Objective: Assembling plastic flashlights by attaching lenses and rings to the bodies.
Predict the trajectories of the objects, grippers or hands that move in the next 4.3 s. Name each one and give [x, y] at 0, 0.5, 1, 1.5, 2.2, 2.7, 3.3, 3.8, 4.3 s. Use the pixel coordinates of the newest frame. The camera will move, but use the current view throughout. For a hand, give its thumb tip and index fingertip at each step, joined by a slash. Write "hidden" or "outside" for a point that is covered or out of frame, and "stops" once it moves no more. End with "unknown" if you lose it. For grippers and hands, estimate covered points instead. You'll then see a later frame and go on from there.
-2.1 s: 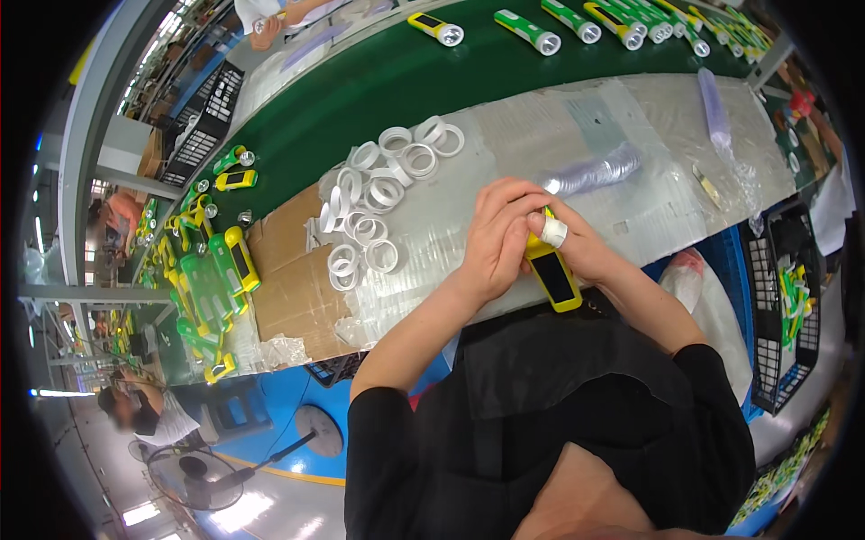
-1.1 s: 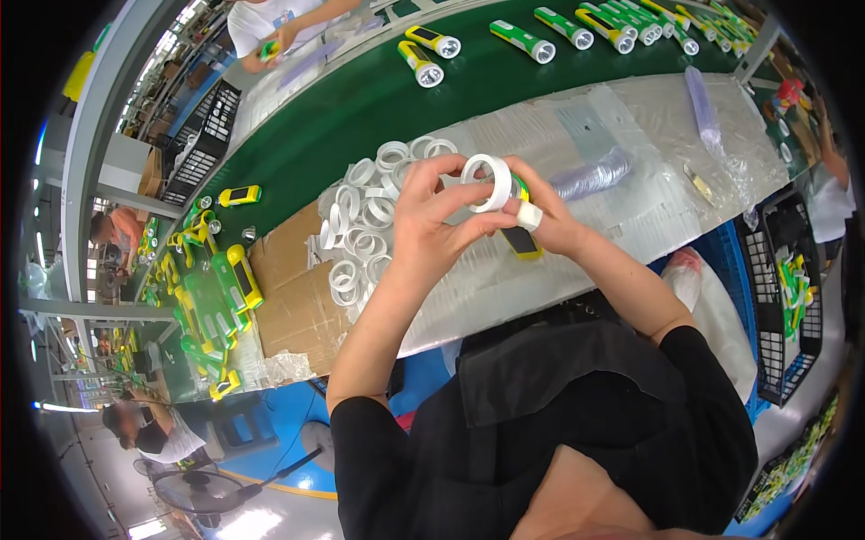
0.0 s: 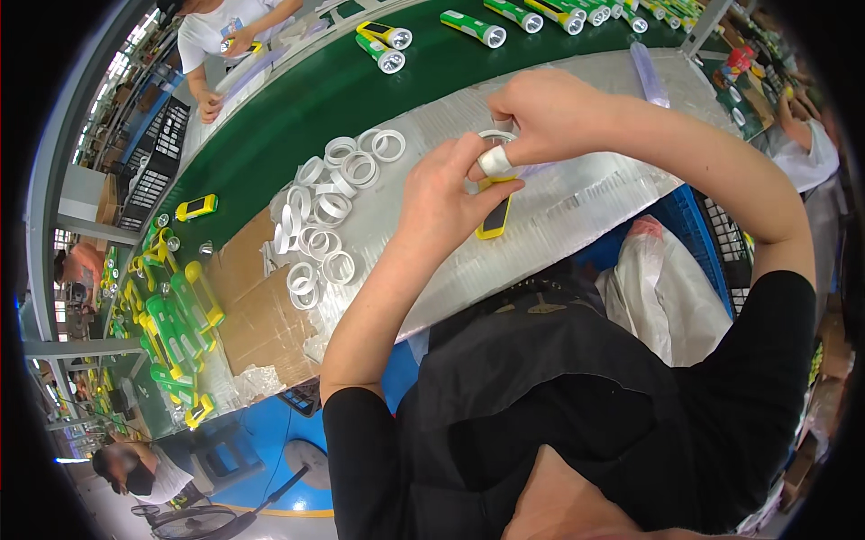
yellow and green flashlight: [496, 200] [517, 190] [451, 28] [434, 22] [469, 21] stops
yellow and green flashlight: [196, 207] [196, 207] [196, 207] [204, 178] [520, 279] [532, 272] [545, 240] [536, 244] [487, 218]
white plastic ring: [496, 146] [548, 152] [503, 22] [499, 24] [487, 30] stops
clear plastic lens: hidden hidden hidden hidden hidden hidden hidden [507, 199] [478, 181]
left hand: [509, 188]/[493, 154] [532, 242]/[503, 135] [294, 120]/[261, 103] [234, 171]/[229, 170] [482, 181]/[494, 167] [533, 249]/[540, 201] [481, 188]/[470, 145] [500, 214]/[508, 176] [455, 178]/[451, 141]
right hand: [515, 155]/[523, 130] [549, 187]/[527, 134] [493, 18]/[495, 10] [435, 46]/[431, 34] [490, 261]/[469, 242] [494, 232]/[479, 214] [529, 199]/[505, 190] [514, 205]/[493, 192] [474, 179]/[452, 174]

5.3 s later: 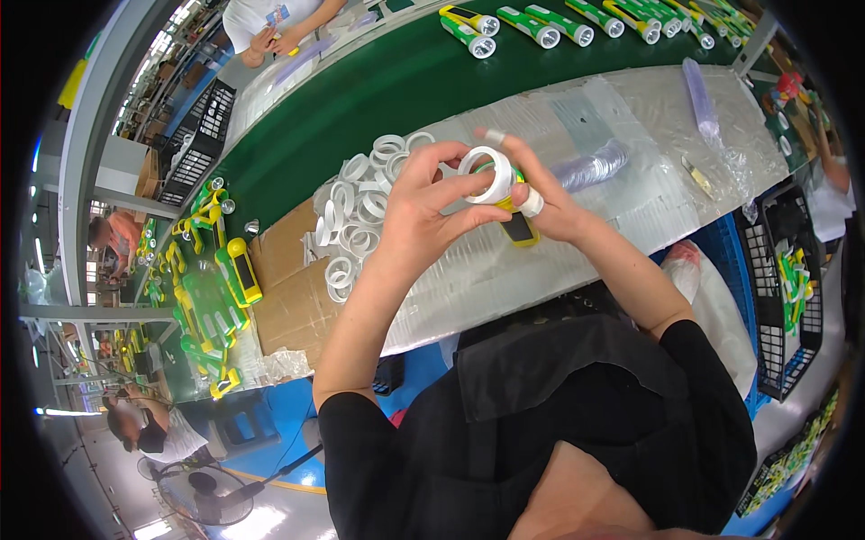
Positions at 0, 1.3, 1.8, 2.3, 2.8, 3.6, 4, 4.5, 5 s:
yellow and green flashlight: [515, 219] [533, 218] [535, 216] [515, 162] [486, 26] [461, 44] stops
yellow and green flashlight: [245, 270] [245, 270] [245, 270] [245, 270] [245, 270] [451, 198] [542, 282] [539, 294] [570, 264]
white plastic ring: [485, 175] [546, 174] [550, 169] [531, 135] [524, 29] [482, 53] stops
left hand: [499, 220]/[495, 177] [559, 201]/[552, 167] [552, 207]/[527, 141] [532, 175]/[506, 142] [285, 191]/[252, 184] [457, 229]/[426, 183] [506, 185]/[529, 165] [516, 262]/[533, 236] [531, 201]/[514, 158]
right hand: [497, 186]/[486, 147] [550, 207]/[551, 148] [535, 190]/[550, 151] [515, 134]/[519, 117] [513, 28]/[526, 22] [423, 144]/[419, 136] [510, 280]/[491, 243] [498, 270]/[490, 246] [566, 215]/[546, 202]

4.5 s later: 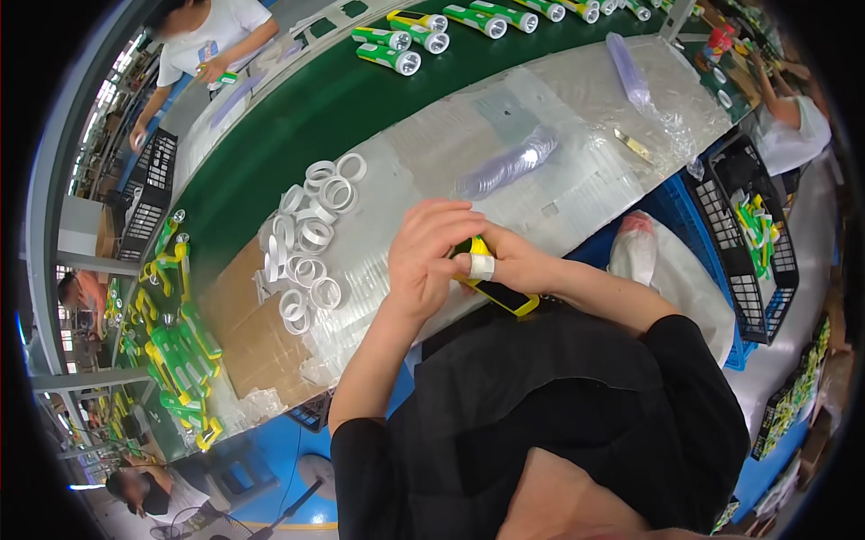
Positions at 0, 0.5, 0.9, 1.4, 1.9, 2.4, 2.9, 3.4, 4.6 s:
yellow and green flashlight: [499, 283] [522, 245] [521, 252] [463, 262] [414, 199] [419, 210] [428, 216] [437, 219] [436, 216]
white plastic ring: [350, 166] [350, 166] [350, 166] [350, 166] [352, 148] [380, 171] [427, 167] [454, 158] [452, 146]
clear plastic lens: hidden hidden [467, 188] [442, 177] [415, 165] [425, 165] [436, 165] [460, 153] [454, 142]
left hand: [466, 252]/[480, 226] [476, 195]/[452, 156] [469, 205]/[465, 165] [436, 229]/[453, 192] [366, 166]/[355, 158] [394, 199]/[386, 179] [442, 212]/[428, 164] [474, 190]/[456, 156] [469, 180]/[452, 149]
right hand: [452, 266]/[441, 245] [510, 199]/[489, 192] [500, 212]/[483, 202] [439, 222]/[425, 213] [401, 176]/[391, 160] [397, 197]/[385, 174] [457, 189]/[427, 143] [488, 160]/[458, 147] [455, 169]/[463, 129]

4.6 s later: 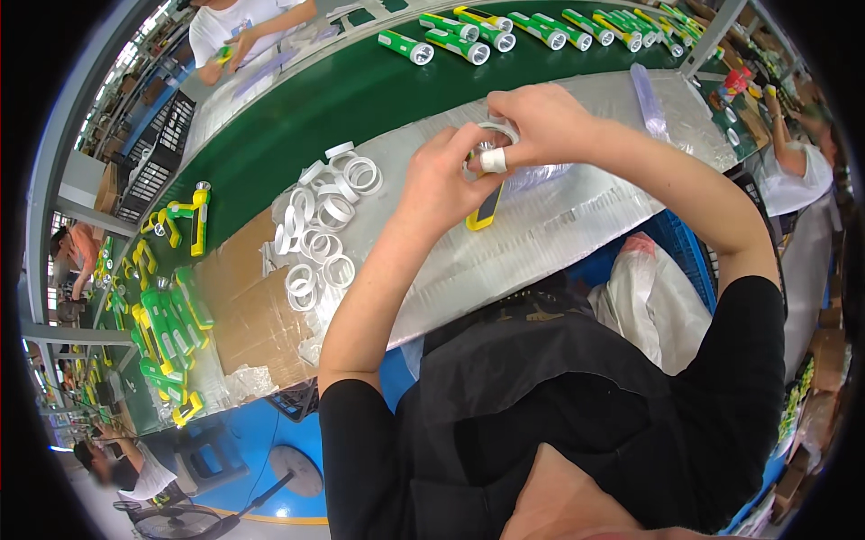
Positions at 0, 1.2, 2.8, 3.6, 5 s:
yellow and green flashlight: [485, 197] [393, 66] [408, 59] stops
yellow and green flashlight: [199, 223] [209, 206] [542, 241] [480, 253] [466, 198]
white plastic ring: [493, 142] [422, 67] [432, 63] stops
white plastic ring: [339, 150] [339, 150] [339, 150] [339, 150] [438, 171]
clear plastic lens: [492, 140] hidden [434, 63] stops
left hand: [505, 176]/[494, 145] [221, 214]/[196, 213] [494, 188]/[479, 158] [452, 228]/[465, 196] [452, 208]/[445, 170]
right hand: [493, 164]/[504, 129] [410, 64]/[424, 54] [537, 199]/[514, 189] [452, 230]/[436, 219] [452, 182]/[440, 142]

